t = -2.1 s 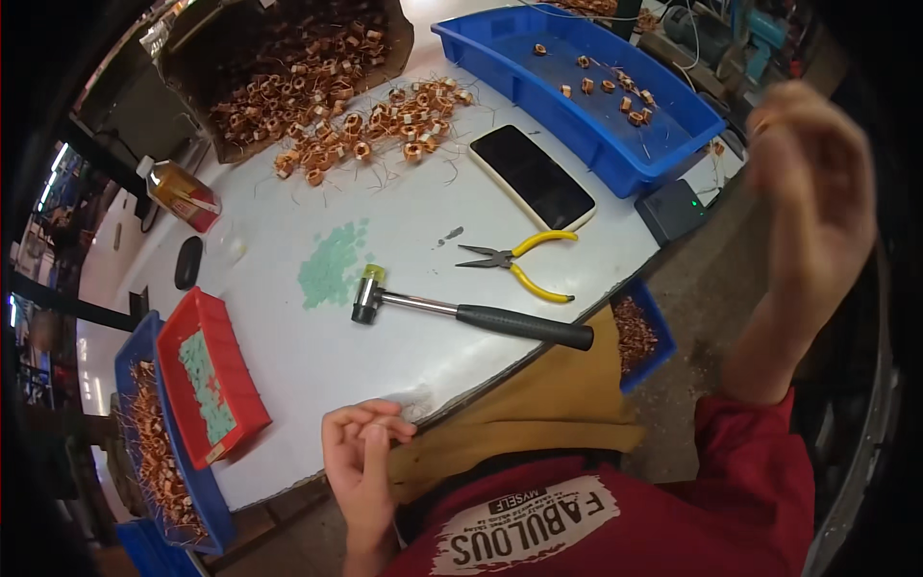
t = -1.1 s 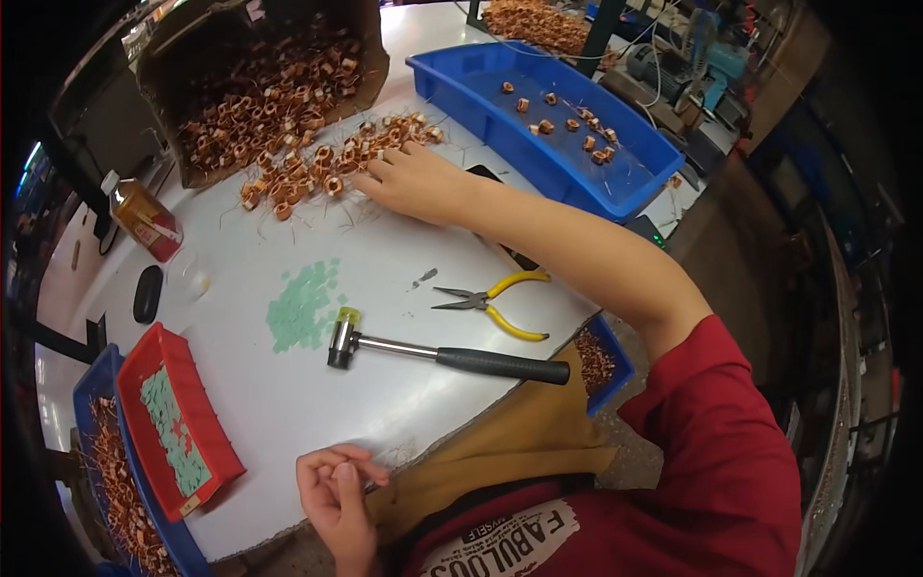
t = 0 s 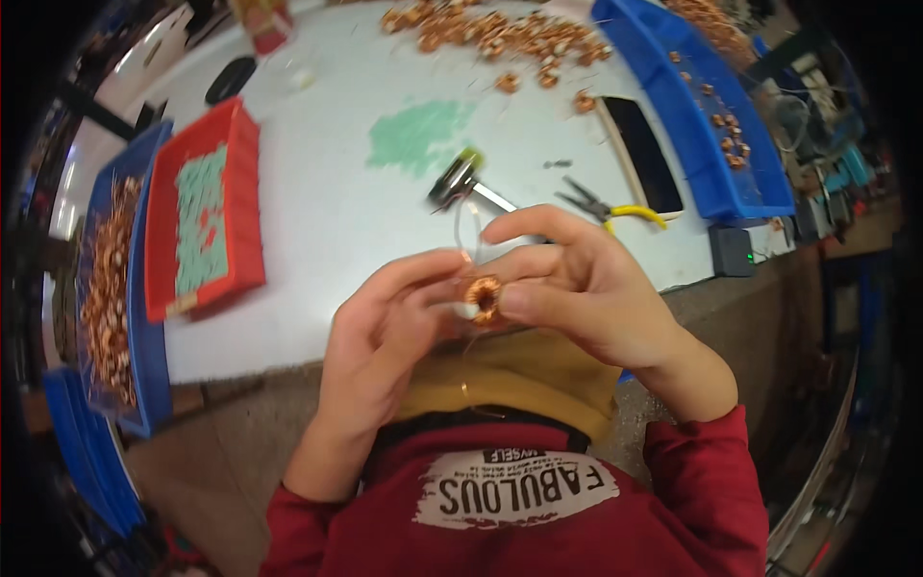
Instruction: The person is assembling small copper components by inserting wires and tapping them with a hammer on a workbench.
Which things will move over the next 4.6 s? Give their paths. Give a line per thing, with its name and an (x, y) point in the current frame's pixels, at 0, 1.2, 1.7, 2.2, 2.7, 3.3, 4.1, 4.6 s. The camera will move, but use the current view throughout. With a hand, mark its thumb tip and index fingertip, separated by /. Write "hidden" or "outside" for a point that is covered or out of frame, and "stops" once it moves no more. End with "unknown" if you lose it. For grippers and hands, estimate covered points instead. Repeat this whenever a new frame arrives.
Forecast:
copper wire coil: (485, 299) (457, 361) (494, 403) (460, 373) (484, 404) (431, 365) (452, 346) (488, 376)
left hand: (440, 312)/(456, 254) (445, 368)/(469, 336) (476, 414)/(491, 385) (445, 372)/(478, 333) (465, 418)/(501, 368) (421, 385)/(444, 326) (465, 362)/(445, 303) (493, 397)/(462, 370)
right hand: (511, 303)/(484, 237) (487, 323)/(490, 309) (452, 315)/(461, 302) (452, 309)/(463, 299) (448, 333)/(461, 329) (500, 405)/(506, 400) (558, 452)/(548, 376) (524, 279)/(513, 329)

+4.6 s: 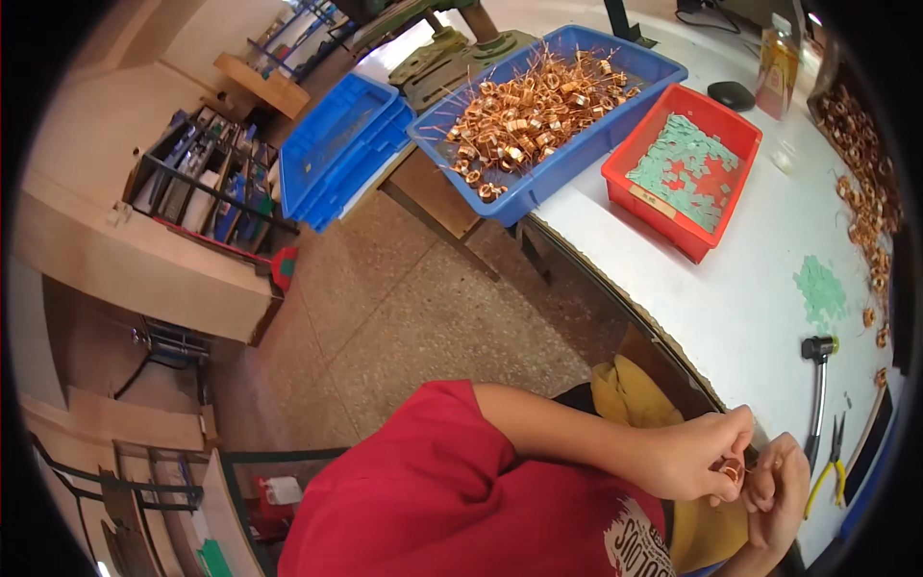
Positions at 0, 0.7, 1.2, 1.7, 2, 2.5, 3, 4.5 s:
copper wire coil: (731, 472) (725, 488) (730, 459) (739, 434) (750, 434) (749, 415) (727, 457) (710, 415)
left hand: (725, 486)/(735, 452) (704, 498)/(714, 467) (726, 479)/(724, 453) (740, 440)/(731, 433) (744, 413)/(766, 431) (750, 425)/(757, 406) (711, 469)/(733, 451) (711, 423)/(720, 429)
right hand: (798, 443)/(765, 463) (794, 446)/(772, 462) (791, 448)/(795, 437) (736, 486)/(743, 481) (725, 474)/(724, 474) (741, 480)/(748, 476) (750, 450)/(740, 459) (840, 330)/(843, 321)

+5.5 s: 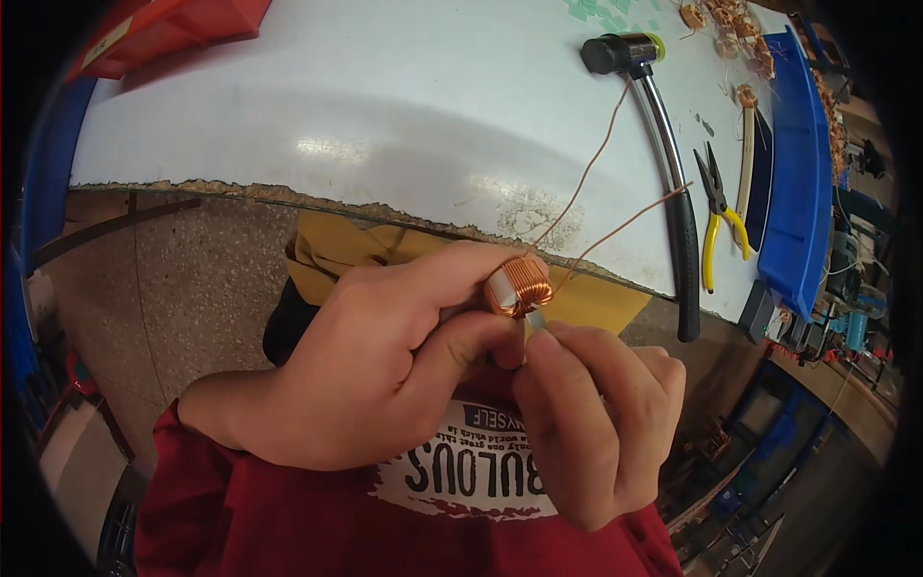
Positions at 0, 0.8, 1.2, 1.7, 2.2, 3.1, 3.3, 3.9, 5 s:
copper wire coil: (519, 286) (520, 277) (515, 263) (518, 275) (485, 244) (461, 217) (467, 220) (467, 207) (473, 212)
black-handled hammer with yellow tip: (675, 180) (675, 180) (675, 180) (669, 158) (821, 309) (641, 265) (647, 259) (641, 272) (697, 305)
small green square spacer: (535, 320) (527, 297) (524, 278) hidden hidden (471, 216) (478, 215) hidden hidden
left hand: (470, 331)/(531, 281) (476, 321)/(530, 268) (492, 306)/(527, 263) (501, 319)/(530, 286) (488, 282)/(510, 275) (442, 226)/(468, 251) (452, 231)/(474, 255) (458, 230)/(480, 264) (451, 237)/(469, 245)
right hand: (527, 359)/(533, 336) (516, 336)/(527, 301) (536, 300)/(529, 288) (679, 210)/(691, 169) (808, 324)/(785, 313) (633, 311)/(626, 309) (632, 299)/(623, 301) (630, 326)/(651, 320) (656, 314)/(661, 312)

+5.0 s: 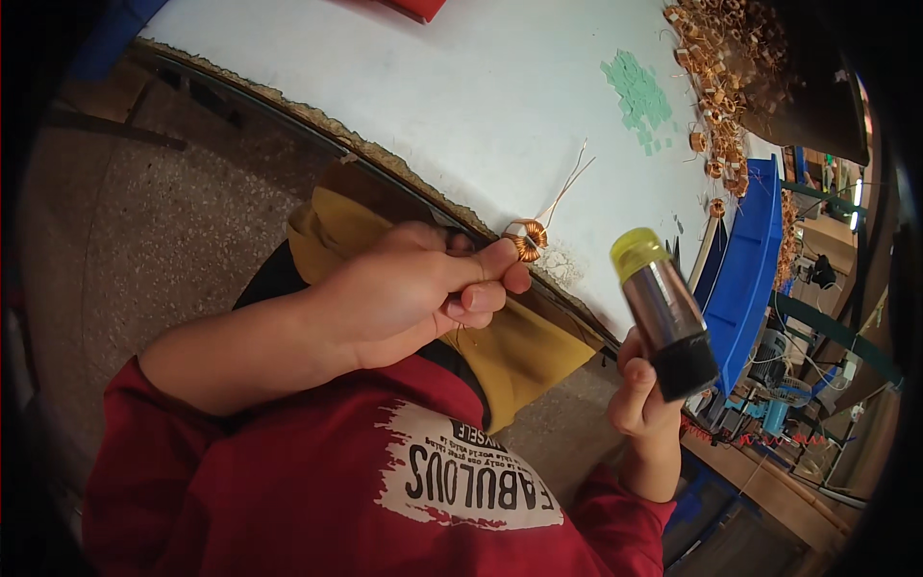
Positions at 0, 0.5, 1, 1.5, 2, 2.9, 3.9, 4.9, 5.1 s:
copper wire coil: (525, 241) (554, 304) (572, 348) (558, 309) (589, 328) (805, 467) hidden hidden hidden
black-handled hammer with yellow tip: (656, 343) (640, 245) (639, 271) stops
left hand: (500, 254)/(516, 264) (516, 307)/(529, 316) (538, 354)/(530, 319) (527, 314)/(517, 285) (566, 339)/(560, 307) unknown
right hand: (625, 347)/(626, 348) (634, 263)/(650, 275) (567, 382)/(619, 307) (587, 350)/(595, 293) (595, 361)/(606, 313) (804, 458)/(812, 469) (493, 336)/(504, 326) (485, 356)/(489, 357) (489, 365)/(491, 366)

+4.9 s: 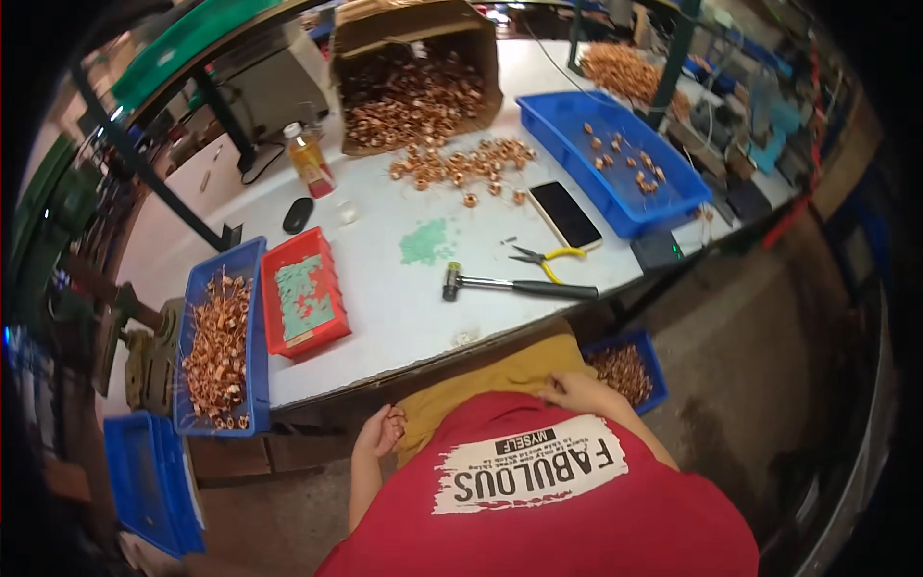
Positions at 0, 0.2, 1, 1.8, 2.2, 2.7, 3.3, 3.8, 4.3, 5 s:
copper wire coil: (519, 198) (519, 198) (519, 198) (519, 198) (519, 198) (522, 196) (528, 190) (443, 286) (453, 324) (457, 334)
left hand: (396, 406)/(405, 418) (383, 413)/(386, 423) (437, 333)/(442, 333) (403, 360)/(415, 357) (372, 394)/(386, 388) (437, 348)/(450, 344) (441, 336)/(450, 330) (431, 281)/(435, 264) (445, 320)/(453, 308) (448, 334)/(455, 312)
right hand: (545, 396)/(556, 394) (551, 396)/(564, 396) (547, 370)/(550, 372) (540, 364)/(549, 368) (552, 377)/(560, 379) (529, 188)/(535, 191) (534, 178)/(536, 183) (443, 264)/(447, 255) (440, 278)/(440, 278) (453, 287)/(456, 285)

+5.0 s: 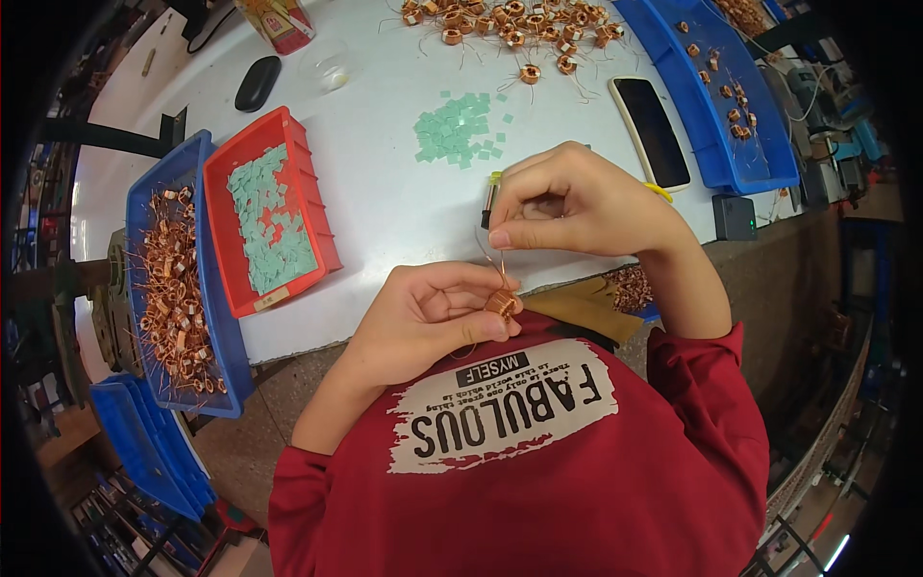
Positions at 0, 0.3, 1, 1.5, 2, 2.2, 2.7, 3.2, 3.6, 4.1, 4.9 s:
copper wire coil: (502, 306) (465, 279) (461, 314) (394, 252) (405, 251) (400, 252) (417, 264) (456, 281) (452, 284) (465, 302) (353, 228)
left hand: (495, 323)/(505, 279) (448, 294)/(470, 260) (434, 318)/(469, 285) (366, 265)/(396, 216) (391, 262)/(400, 218) (394, 267)/(402, 224) (412, 290)/(406, 230) (462, 288)/(424, 243) (464, 296)/(400, 281) (470, 317)/(422, 299) (347, 224)/(364, 222)
right hand: (508, 243)/(514, 240) (507, 342)/(513, 350) (447, 222)/(447, 233) (463, 328)/(456, 296) (470, 311)/(458, 307) (449, 329)/(440, 339) (465, 323)/(466, 320) (413, 158)/(404, 204) (401, 220)/(407, 243) (438, 208)/(450, 210) (409, 281)/(401, 268)

